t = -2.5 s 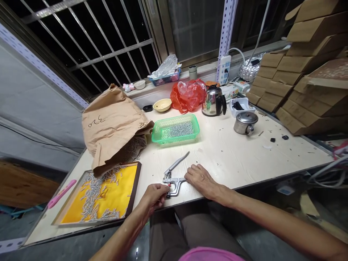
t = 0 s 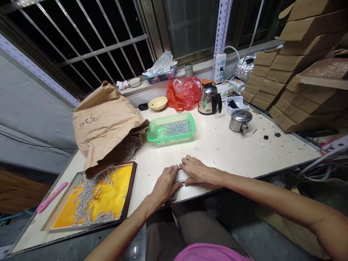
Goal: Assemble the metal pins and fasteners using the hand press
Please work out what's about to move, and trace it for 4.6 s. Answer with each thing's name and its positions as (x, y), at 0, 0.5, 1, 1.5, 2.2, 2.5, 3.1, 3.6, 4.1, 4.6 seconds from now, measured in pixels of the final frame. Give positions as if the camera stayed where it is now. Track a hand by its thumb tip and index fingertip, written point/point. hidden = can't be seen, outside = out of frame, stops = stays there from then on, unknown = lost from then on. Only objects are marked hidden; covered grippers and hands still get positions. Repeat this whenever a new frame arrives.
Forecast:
silver hand press pliers: (179, 177) (180, 175) (170, 182) (168, 188) (167, 191) (166, 186) (173, 182) stops
left hand: (180, 183)/(181, 167) (182, 177)/(181, 178) (187, 187)/(191, 179) (192, 208)/(198, 200) (123, 204)/(128, 207) (121, 196)/(123, 196) (168, 188)/(164, 196) (172, 188)/(166, 196) (173, 189)/(165, 199) (174, 191)/(166, 201)
right hand: (187, 185)/(184, 170) (182, 178)/(185, 174) (186, 165)/(185, 164) (166, 192)/(168, 192) (163, 136)/(160, 137) (168, 174)/(169, 174) (184, 180)/(185, 180) (184, 180)/(186, 181) (185, 179)/(186, 182) (184, 170)/(181, 168)

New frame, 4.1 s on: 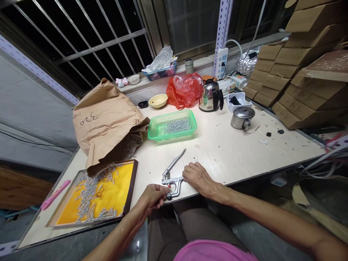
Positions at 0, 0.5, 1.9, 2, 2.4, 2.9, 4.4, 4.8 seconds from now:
left hand: (174, 187)/(166, 197) (175, 189)/(167, 198) (176, 188)/(168, 200) (177, 189)/(169, 201) (177, 189)/(169, 200) (170, 186)/(166, 196) (197, 195)/(200, 186) (205, 215)/(205, 202)
right hand: (186, 177)/(187, 179) (184, 167)/(181, 166) (177, 155)/(179, 157) (178, 156)/(179, 158) (187, 182)/(179, 161) (184, 181)/(185, 168) (187, 163)/(187, 164) (165, 200)/(167, 202)

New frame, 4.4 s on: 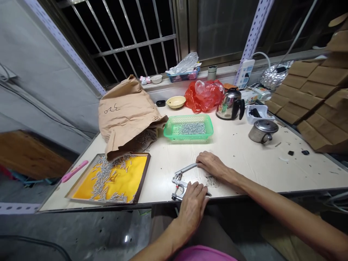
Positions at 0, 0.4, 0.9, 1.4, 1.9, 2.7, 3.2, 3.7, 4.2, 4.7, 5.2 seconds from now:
silver hand press pliers: (183, 182) (186, 178) (179, 195) (180, 191) (184, 181) (184, 178) (185, 178) (184, 178) (192, 176) (195, 173) (182, 174)
small metal pin: hidden hidden hidden hidden (156, 180) (180, 187) (180, 188) (180, 188) hidden hidden hidden
left hand: (206, 198)/(210, 189) (214, 219)/(215, 207) (114, 186)/(119, 186) (124, 176)/(126, 178) (156, 177)/(155, 179) (184, 185)/(177, 191) (185, 187)/(178, 193) (181, 185)/(175, 195) (190, 181)/(193, 167) (193, 176)/(194, 174) (197, 184)/(201, 175)
right hand: (199, 165)/(199, 166) (174, 196)/(176, 198) (170, 159)/(167, 161) (187, 170)/(184, 168) (198, 183)/(196, 185) (196, 176)/(196, 178) (197, 184)/(188, 157) (194, 181)/(192, 165) (198, 184)/(194, 166) (198, 176)/(200, 172) (198, 173)/(197, 167)

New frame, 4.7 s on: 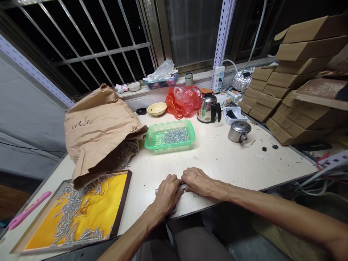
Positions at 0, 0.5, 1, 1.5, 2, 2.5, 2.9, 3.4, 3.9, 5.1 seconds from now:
silver hand press pliers: (182, 186) (167, 190) (167, 203) (169, 206) (167, 203) (167, 203) (167, 203) (167, 203) (167, 203) (171, 198)
small metal pin: hidden hidden hidden hidden hidden (95, 212) (89, 216) (87, 226) (90, 224) (163, 210)
left hand: (180, 190)/(180, 188) (185, 199)/(187, 188) (200, 211)/(200, 198) (89, 235)/(98, 226) (85, 212)/(88, 215) (90, 212)/(98, 211) (86, 216)/(96, 215) (92, 227)/(94, 228) (91, 227)/(96, 227) (165, 208)/(159, 216)
right hand: (186, 189)/(187, 184) (185, 186)/(184, 179) (169, 189)/(169, 190) (157, 207)/(159, 212) (168, 165)/(168, 158) (99, 205)/(96, 209) (94, 209)/(93, 214) (90, 223)/(86, 227) (95, 219)/(90, 221) (189, 196)/(186, 197)

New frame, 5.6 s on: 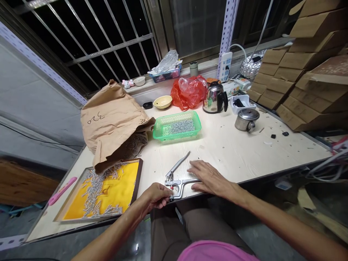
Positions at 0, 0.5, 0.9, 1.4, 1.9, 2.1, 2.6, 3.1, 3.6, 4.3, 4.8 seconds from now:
silver hand press pliers: (178, 182) (177, 181) (179, 180) (188, 176) (189, 170) (189, 170) (176, 179) (175, 179) (176, 184) (177, 179) (177, 178)
left hand: (180, 192)/(169, 199) (179, 191)/(169, 198) (177, 186)/(176, 180) (189, 181)/(189, 167) (190, 170)/(187, 170) (189, 173)/(188, 165) (200, 187)/(200, 175) (118, 200)/(123, 196) (123, 175)/(123, 176) (171, 182)/(169, 187) (175, 182)/(169, 189)
right hand: (193, 186)/(189, 172) (192, 183)/(182, 166) (191, 183)/(183, 169) (196, 183)/(192, 170) (191, 170)/(194, 170) (194, 173)/(191, 165) (184, 154)/(185, 155) (166, 191)/(169, 198) (172, 135)/(169, 128) (192, 178)/(192, 180) (193, 178)/(192, 180)

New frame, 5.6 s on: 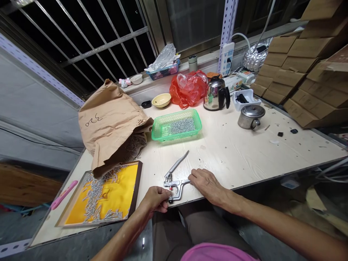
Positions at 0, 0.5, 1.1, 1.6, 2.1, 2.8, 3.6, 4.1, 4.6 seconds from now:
silver hand press pliers: (177, 183) (177, 183) (182, 180) (188, 177) (188, 174) (173, 186) (174, 183) (164, 197) (168, 190)
small metal pin: (171, 192) (171, 194) hidden hidden hidden hidden hidden (160, 136) hidden
left hand: (178, 191)/(171, 198) (179, 192)/(171, 199) (182, 187)/(181, 172) (188, 182)/(190, 170) (186, 176)/(187, 176) (205, 196)/(202, 182) (126, 201)/(131, 197) (131, 192)/(136, 193) unknown
right hand: (195, 180)/(193, 184) (191, 184)/(180, 160) (189, 184)/(186, 170) (196, 183)/(192, 171) (192, 174)/(194, 173) (185, 159)/(186, 158) (165, 201)/(167, 204) (162, 136)/(161, 136) (183, 182)/(181, 178)

